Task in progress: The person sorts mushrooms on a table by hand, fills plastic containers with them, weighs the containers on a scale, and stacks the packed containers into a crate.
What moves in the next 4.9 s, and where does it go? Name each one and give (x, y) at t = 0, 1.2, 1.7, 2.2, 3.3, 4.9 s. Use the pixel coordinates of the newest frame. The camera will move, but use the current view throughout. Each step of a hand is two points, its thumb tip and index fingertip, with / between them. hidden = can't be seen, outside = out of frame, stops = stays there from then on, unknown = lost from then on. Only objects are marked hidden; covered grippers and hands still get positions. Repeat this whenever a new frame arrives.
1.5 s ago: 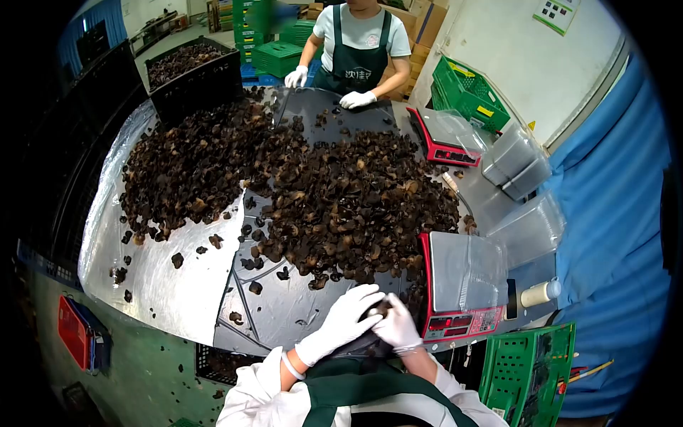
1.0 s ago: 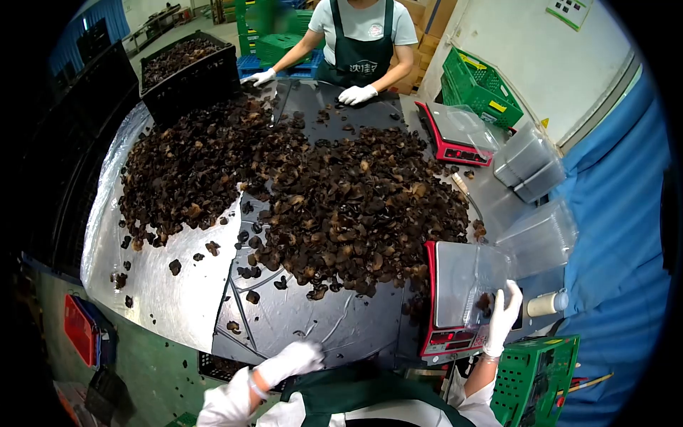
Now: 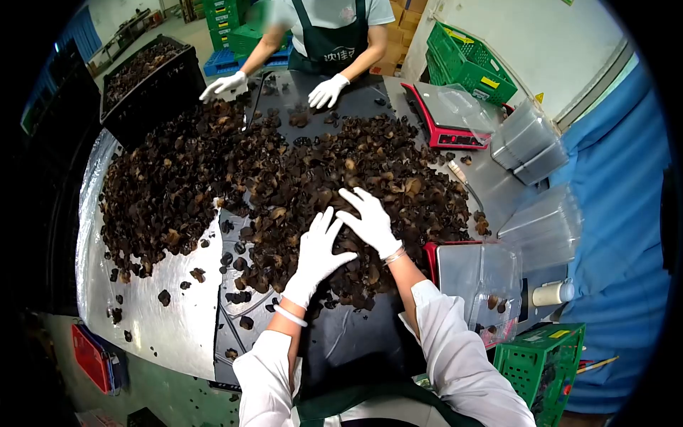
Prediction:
handful of dark mushrooms: hidden hidden hidden hidden (339, 354) (494, 306)
left hand: (352, 257)/(341, 217) (299, 366)/(288, 348) (310, 370)/(290, 348) (321, 361)/(326, 347) (312, 345)/(308, 333) (496, 317)/(501, 306)
right hand: (339, 216)/(345, 191) (365, 358)/(361, 344) (372, 349)/(370, 340) (364, 347)/(361, 341) (341, 376)/(336, 368) (526, 302)/(521, 290)

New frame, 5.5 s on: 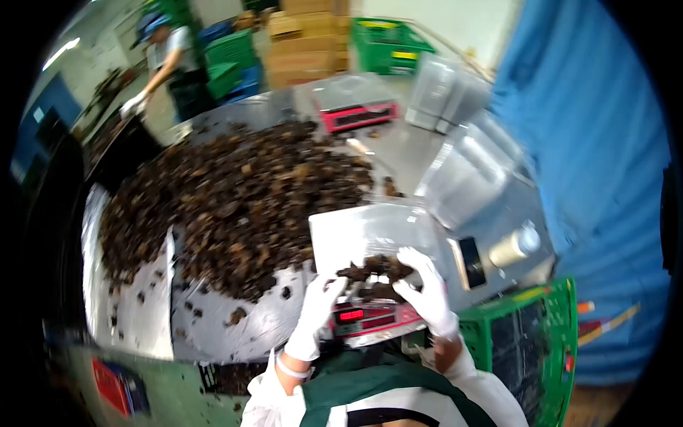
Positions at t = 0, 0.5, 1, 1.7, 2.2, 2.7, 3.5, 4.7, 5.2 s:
handful of dark mushrooms: (376, 280) (376, 265) (384, 274) stops
left hand: (345, 280)/(346, 279) (224, 353)/(221, 347) (213, 287)/(210, 270) (196, 339)/(192, 334) (181, 341)/(174, 335) (243, 334)/(240, 326) (187, 306)/(169, 298) (159, 287)/(148, 283) (152, 276)/(143, 273)
right hand: (395, 285)/(401, 258) (349, 294)/(344, 271) (233, 286)/(221, 254) (268, 321)/(261, 310) (267, 282)/(256, 286) (261, 331)/(257, 317) (252, 308)/(244, 294) (231, 269)/(230, 240) (247, 234)/(254, 212)

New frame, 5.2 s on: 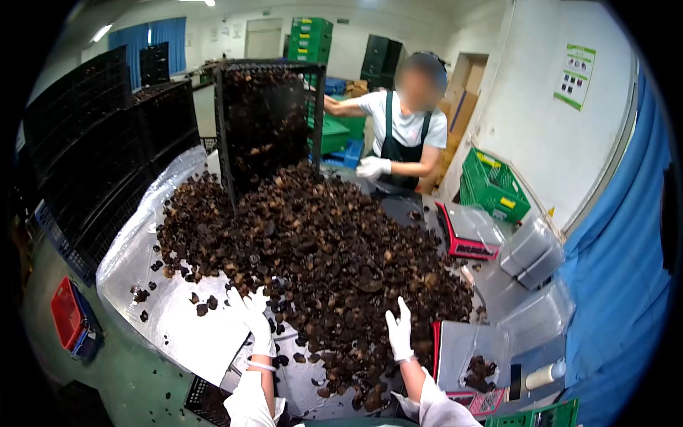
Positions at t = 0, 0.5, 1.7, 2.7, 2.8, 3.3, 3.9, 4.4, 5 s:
left hand: (246, 298)/(233, 288) (260, 301)/(250, 291) (272, 313)/(260, 305) (304, 372)/(289, 354) (306, 362)/(288, 345) (304, 348)/(291, 333) (258, 333)/(251, 322) (225, 309)/(220, 299) (229, 284)/(214, 272)
right hand: (386, 315)/(399, 299) (409, 314)/(415, 304) (427, 328)/(428, 317) (371, 371)/(399, 351) (366, 367)/(393, 348) (328, 349)/(347, 328) (281, 334)/(291, 318) (250, 307)/(258, 291) (287, 316)/(282, 306)

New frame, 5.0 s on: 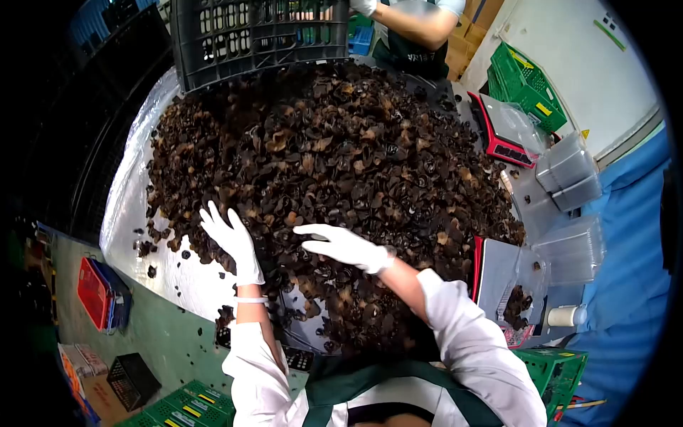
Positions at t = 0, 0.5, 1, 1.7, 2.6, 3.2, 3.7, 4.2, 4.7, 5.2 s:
clump of dark brown mushrooms: hidden hidden hidden hidden (434, 307) (419, 322) (414, 327) (407, 325) stops
left hand: (230, 210)/(209, 201) (239, 234)/(225, 216) (360, 349)/(368, 326) (370, 312)/(370, 299) (391, 329)/(393, 315) (401, 329)/(407, 313) (398, 325)/(412, 322) (396, 324)/(406, 321) (405, 340)/(405, 318) (397, 329)/(393, 306)
right hand: (305, 248)/(297, 231) (423, 308)/(420, 298) (389, 335)/(386, 315) (413, 348)/(408, 341) (442, 308)/(438, 293) (424, 327)/(425, 309) (431, 326)/(420, 326) (436, 315)/(422, 314) (418, 331)/(415, 304) (417, 334)/(416, 311)

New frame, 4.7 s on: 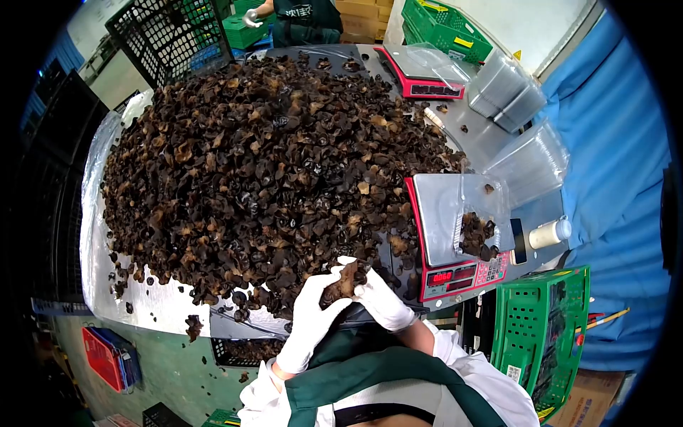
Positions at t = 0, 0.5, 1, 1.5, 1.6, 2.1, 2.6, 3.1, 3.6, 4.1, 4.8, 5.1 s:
clump of dark brown mushrooms: (345, 283) (342, 283) (344, 282) (348, 284) (347, 287) (341, 297) (482, 235) (479, 247) stops
handful of dark mushrooms: hidden hidden hidden hidden hidden hidden hidden hidden hidden (309, 260) (337, 264) (387, 258)
left hand: (344, 300)/(334, 276) (326, 289)/(321, 267) (332, 291)/(329, 271) (329, 292)/(324, 282) (327, 291)/(325, 282) (321, 294)/(321, 287) (273, 297)/(274, 285) (291, 307)/(294, 299) (283, 295)/(270, 275) (281, 288)/(276, 273) (278, 267)/(283, 260) (311, 255)/(321, 249)
right hand: (353, 287)/(343, 260) (351, 290)/(346, 266) (348, 281)/(341, 275) (338, 295)/(336, 278) (338, 296)/(335, 279) (332, 305)/(331, 284) (480, 235)/(490, 220) (350, 274)/(357, 245) (338, 269)/(331, 252) (321, 267)/(314, 258) (350, 251)/(339, 241) (408, 248)/(394, 233)

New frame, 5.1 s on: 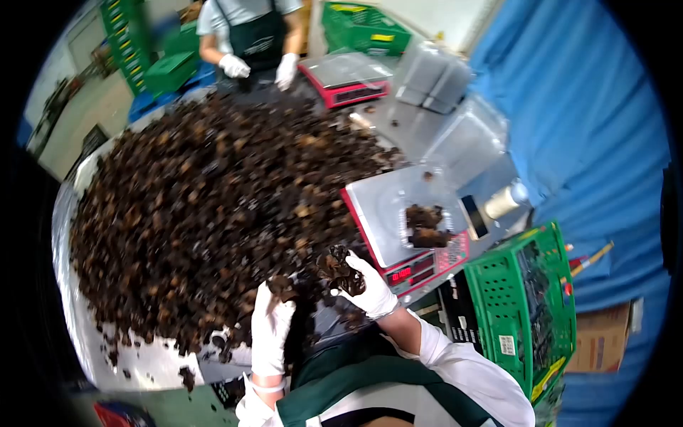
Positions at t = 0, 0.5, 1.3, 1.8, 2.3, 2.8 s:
clear plastic clamshell container: (429, 209) (429, 209) (429, 209) (423, 210) (427, 224) (416, 232)
handful of dark mushrooms: (337, 272) (433, 224) (431, 220) (431, 220) hidden hidden
left hand: (264, 287)/(272, 279) (415, 214)/(414, 209) (281, 316)/(280, 309) (351, 285)/(349, 277) (397, 241)/(396, 244) (396, 261)/(395, 257)
right hand: (352, 259)/(336, 248) (453, 217)/(455, 204) (484, 208)/(481, 200) (443, 181)/(448, 171) (463, 232)/(463, 223) (454, 247)/(450, 244)

